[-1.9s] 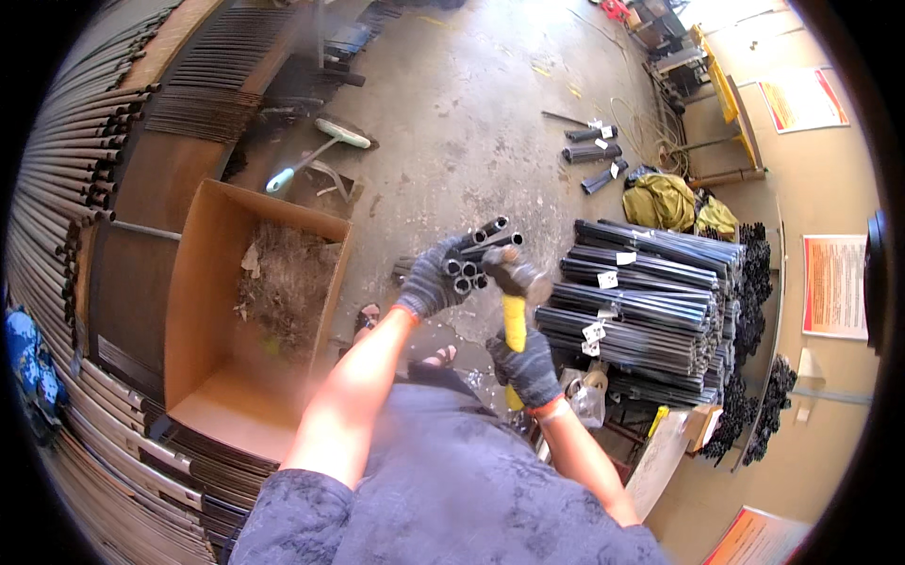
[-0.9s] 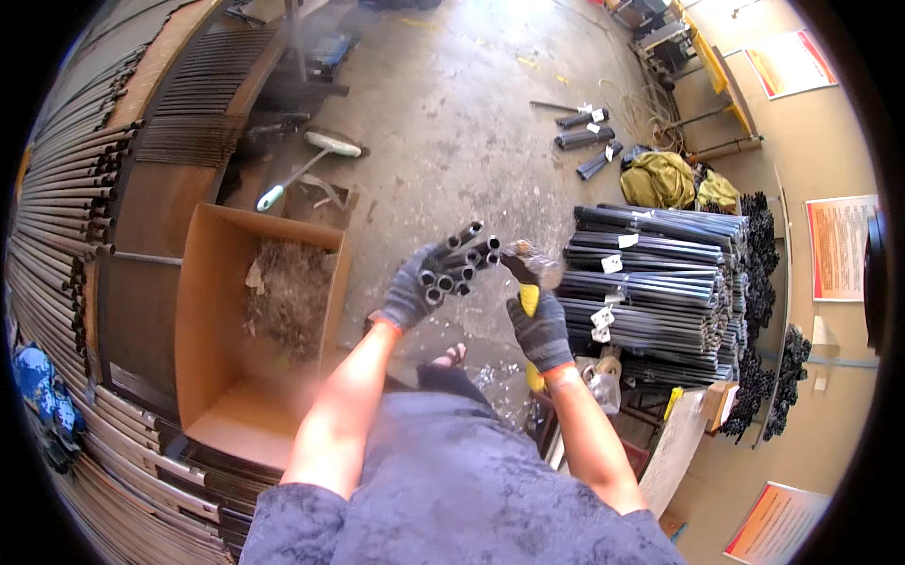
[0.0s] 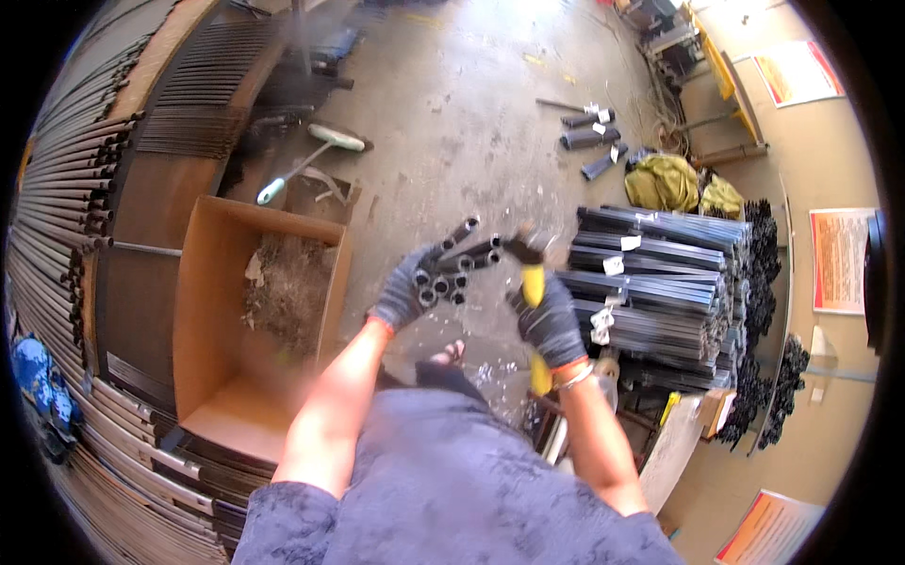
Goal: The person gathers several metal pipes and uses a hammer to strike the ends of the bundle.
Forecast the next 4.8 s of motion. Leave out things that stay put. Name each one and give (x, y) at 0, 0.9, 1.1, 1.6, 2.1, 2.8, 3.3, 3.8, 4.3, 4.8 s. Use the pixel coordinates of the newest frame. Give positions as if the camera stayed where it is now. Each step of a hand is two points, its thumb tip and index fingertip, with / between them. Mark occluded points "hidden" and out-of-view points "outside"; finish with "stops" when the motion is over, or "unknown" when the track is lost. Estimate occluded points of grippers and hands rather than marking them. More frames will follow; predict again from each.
yellow-handled hammer: (533, 287) (530, 283) (547, 290) (523, 292) (463, 294) (471, 317) (484, 312) (620, 306) (568, 345) (537, 326)
bundle of wide metal pipes: (448, 270) (445, 269) (439, 268) (441, 287) (436, 291) (459, 301) (474, 297) (478, 291) (489, 281) (489, 277)
left hand: (429, 254)/(449, 249) (418, 258)/(441, 254) (414, 256)/(437, 252) (417, 290)/(437, 296) (428, 254)/(454, 255) (488, 334)/(496, 258) (491, 322)/(492, 247) (483, 306)/(492, 254) (488, 291)/(490, 262) (482, 296)/(492, 252)
right hand: (513, 294)/(529, 291) (511, 287)/(522, 286) (524, 292)/(534, 293) (504, 296)/(514, 295) (457, 313)/(469, 284) (456, 321)/(465, 308) (466, 321)/(478, 303) (585, 320)/(616, 295) (538, 343)/(554, 333) (534, 336)/(547, 330)

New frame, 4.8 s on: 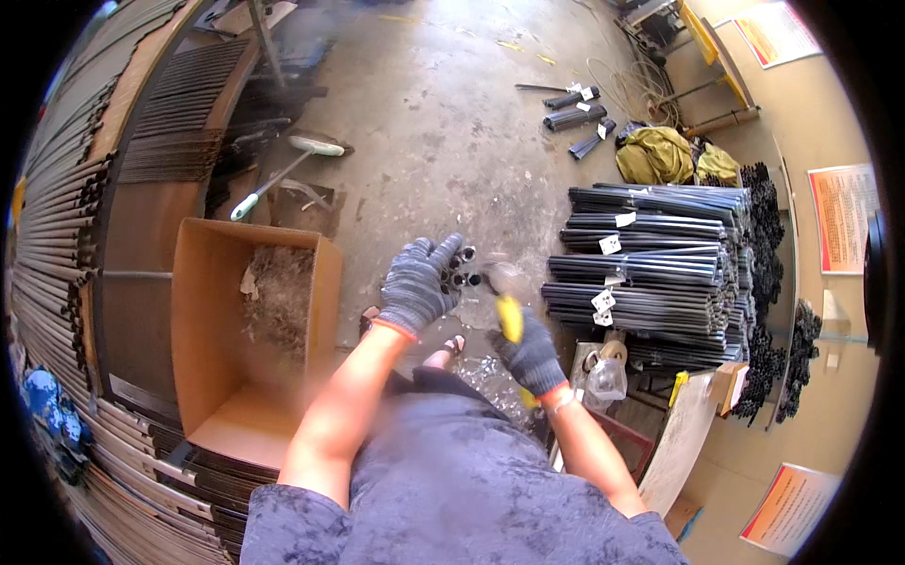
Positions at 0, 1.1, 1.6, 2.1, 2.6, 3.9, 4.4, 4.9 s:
yellow-handled hammer: (509, 314) (544, 300) (504, 314) (467, 472) (458, 457) (500, 424) (504, 408) (516, 396)
bundle of wide metal pipes: (457, 268) (439, 271) (410, 265) (414, 259) (471, 278) (679, 243) (684, 249) (665, 249)
left hand: (453, 288)/(456, 242) (434, 285)/(427, 247) (410, 284)/(417, 237) (401, 258)/(407, 225) (471, 268)/(476, 241) (684, 245)/(700, 237) (693, 255)/(711, 235) (669, 266)/(675, 231)
right hand: (507, 325)/(521, 317) (499, 323)/(512, 310) (483, 330)/(496, 326) (456, 462)/(455, 467) (446, 450)/(445, 453) (495, 412)/(488, 415) (502, 392)/(490, 396) (515, 384)/(506, 389)

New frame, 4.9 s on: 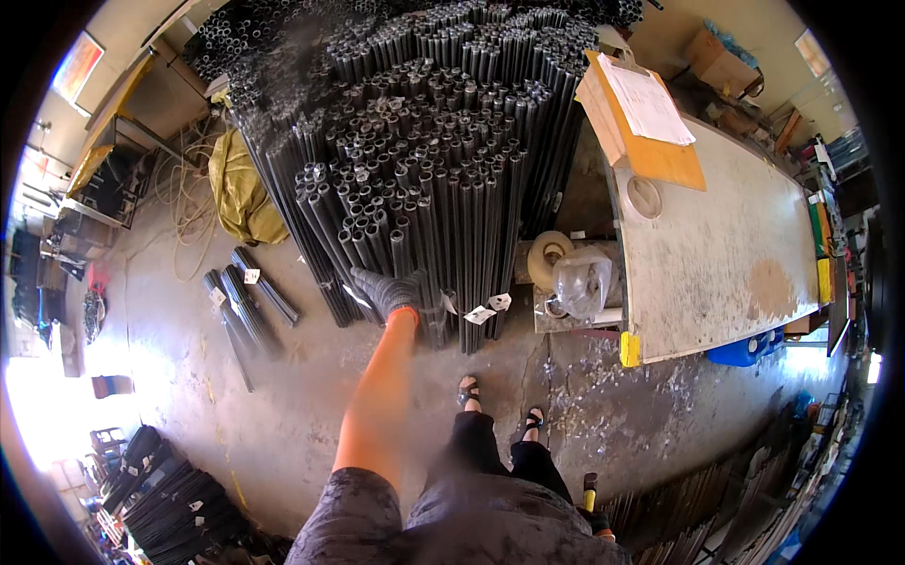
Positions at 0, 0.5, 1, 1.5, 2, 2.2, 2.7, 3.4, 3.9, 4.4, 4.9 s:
yellow-handled hammer: (590, 499) (590, 500) (594, 474) (601, 425) (601, 381) (598, 386) (562, 410) (408, 431) (317, 430) (202, 395) (223, 411)
bundle of wide metal pipes: (386, 268) (370, 274) (375, 286) (375, 286) (375, 286) (375, 286) (375, 286) (375, 286) (375, 286) (375, 286) hidden
left hand: (415, 273)/(351, 270) (379, 268)/(342, 251) (389, 341)/(362, 325) (432, 505)/(412, 500) (440, 481)/(418, 480) (447, 483)/(425, 481) (406, 515)/(389, 511) (277, 517)/(273, 515) (233, 495)/(231, 493) (198, 436)/(196, 427) (201, 399)/(203, 391)
right hand: (578, 507)/(581, 512) (577, 513)/(586, 516) (589, 489)/(598, 488) (607, 443)/(614, 443) (610, 396)/(618, 395) (612, 391)/(621, 391) (558, 412)/(571, 411) (418, 468)/(428, 468) (319, 449)/(328, 445) (202, 405)/(205, 408) (222, 410)/(223, 415)

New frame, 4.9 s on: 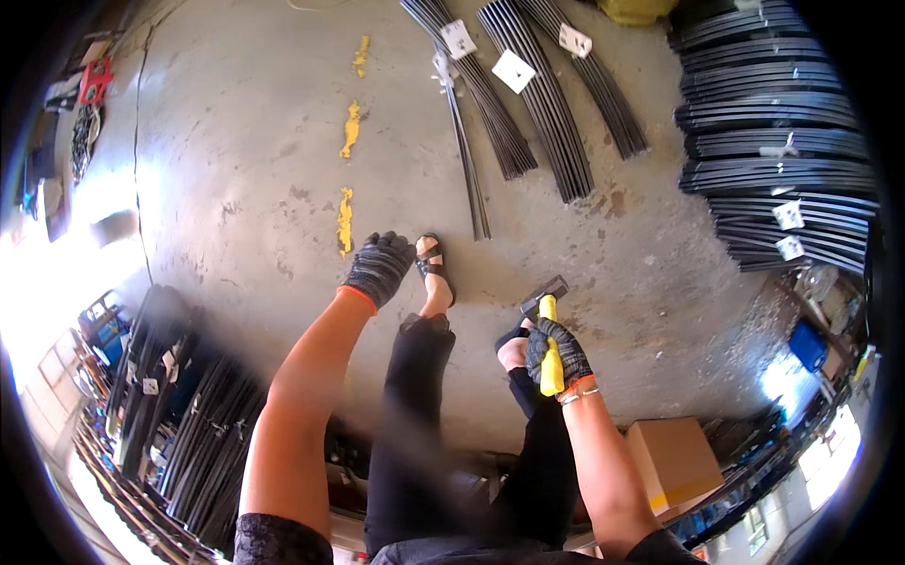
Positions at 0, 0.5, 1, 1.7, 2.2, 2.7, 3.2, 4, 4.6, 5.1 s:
yellow-handled hammer: (547, 322) (551, 307) (546, 311) (593, 371) (508, 371) (574, 436) (579, 377) (465, 311) (493, 313) (600, 375)
tagged bunch of a few thin rods: (464, 148) (463, 163) (455, 176) (428, 176) (404, 162) (421, 167) (440, 154) (430, 168) (450, 164) (452, 165)
left hand: (402, 270)/(411, 247) (478, 202)/(452, 200) (467, 238)/(441, 219) (459, 185)/(462, 199) (443, 168)/(436, 181) (445, 153)/(440, 163) (457, 141)/(451, 144) (456, 155)/(452, 157) (473, 163)/(471, 163) (473, 166)/(472, 169)
right hand: (545, 321)/(548, 333) (549, 318)/(539, 315) (528, 328)/(531, 329) (542, 402)/(571, 380) (467, 384)/(494, 359) (505, 421)/(529, 389) (472, 336)/(484, 305) (429, 315)/(444, 283) (465, 345)/(484, 319) (527, 354)/(539, 331)

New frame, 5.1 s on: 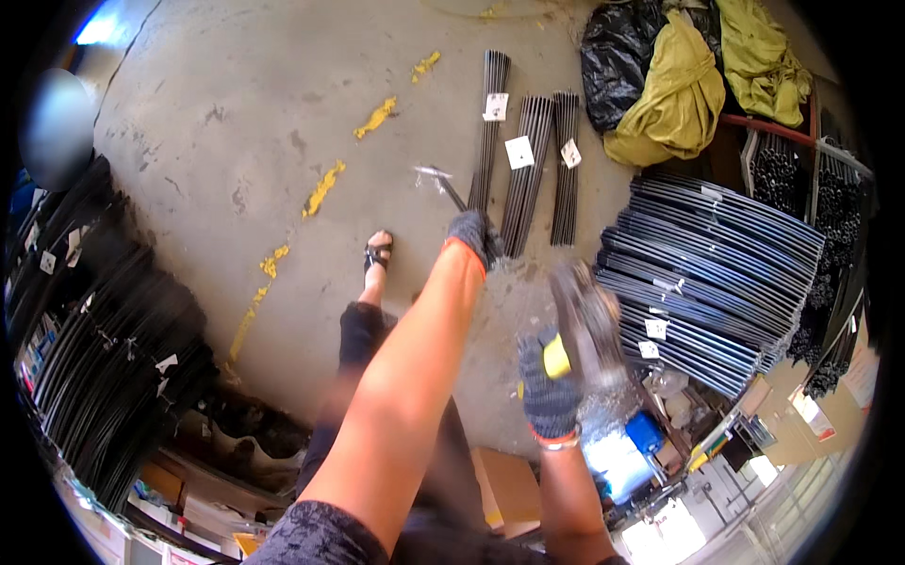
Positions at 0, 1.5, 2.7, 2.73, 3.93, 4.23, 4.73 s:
yellow-handled hammer: (560, 353) (526, 310) (552, 283) (559, 282) (654, 338) (680, 330) (586, 275)
tagged bunch of a few thin rods: (458, 202) (355, 116) stops
tagged bundle of thin metal rods: (488, 130) (464, 165) (553, 264) (550, 260) (520, 200) stops
left hand: (484, 217)/(484, 219) (456, 197)/(453, 196) (533, 293)/(548, 271) (533, 291)/(547, 270) (565, 222)/(562, 203) (568, 213)/(559, 201) (574, 213)/(561, 201)
right hand: (525, 338)/(536, 329) (514, 311)/(518, 314) (533, 292)/(545, 276) (539, 293)/(551, 277) (605, 301)/(611, 300) (630, 314)/(637, 314) (557, 287)/(568, 280)

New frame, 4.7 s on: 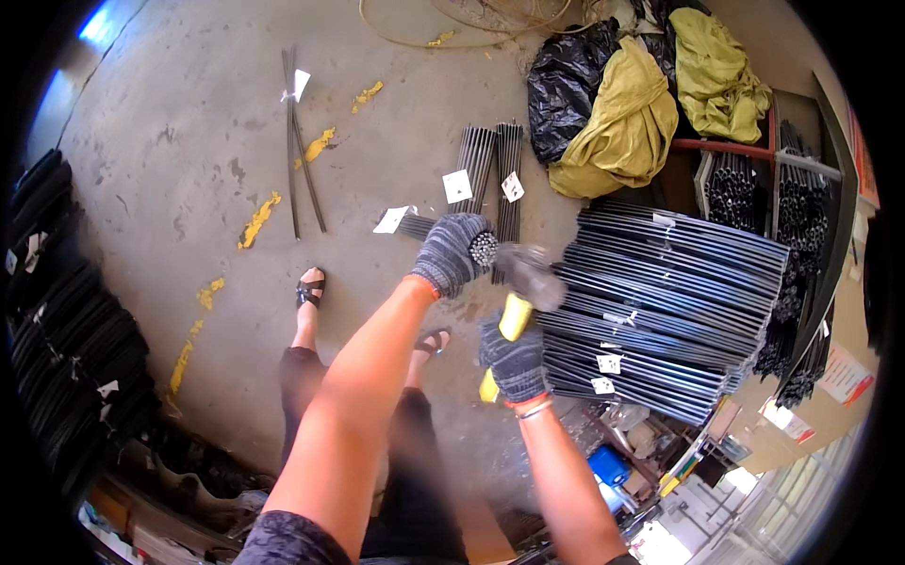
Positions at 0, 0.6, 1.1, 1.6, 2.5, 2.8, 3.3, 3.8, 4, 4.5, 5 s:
yellow-handled hammer: (515, 315) (611, 355) (503, 310) (511, 344) (474, 301) (524, 322) (467, 277) (520, 285) (443, 286) (459, 279) (531, 277)
tagged bundle of thin metal rods: (443, 236) (433, 245) (440, 244) (408, 246) (401, 226) (407, 224) (402, 227) (388, 232) (383, 228) (375, 224) (374, 231)
left hand: (501, 248)/(486, 235) (485, 265)/(476, 251) (484, 272)/(480, 249) (443, 265)/(442, 244) (445, 231)/(440, 219) (457, 228)/(448, 213) (452, 237)/(449, 221) (437, 238)/(426, 220) (428, 232)/(421, 216) (418, 230)/(406, 214) (425, 231)/(414, 218)
right hand: (482, 329)/(494, 320) (547, 335)/(551, 333) (486, 332)/(497, 330) (486, 363)/(489, 348) (471, 306)/(483, 297) (487, 305)/(499, 303) (432, 292)/(453, 280) (460, 298)/(472, 295) (428, 297)/(444, 295) (421, 292)/(443, 291) (464, 295)/(474, 274)

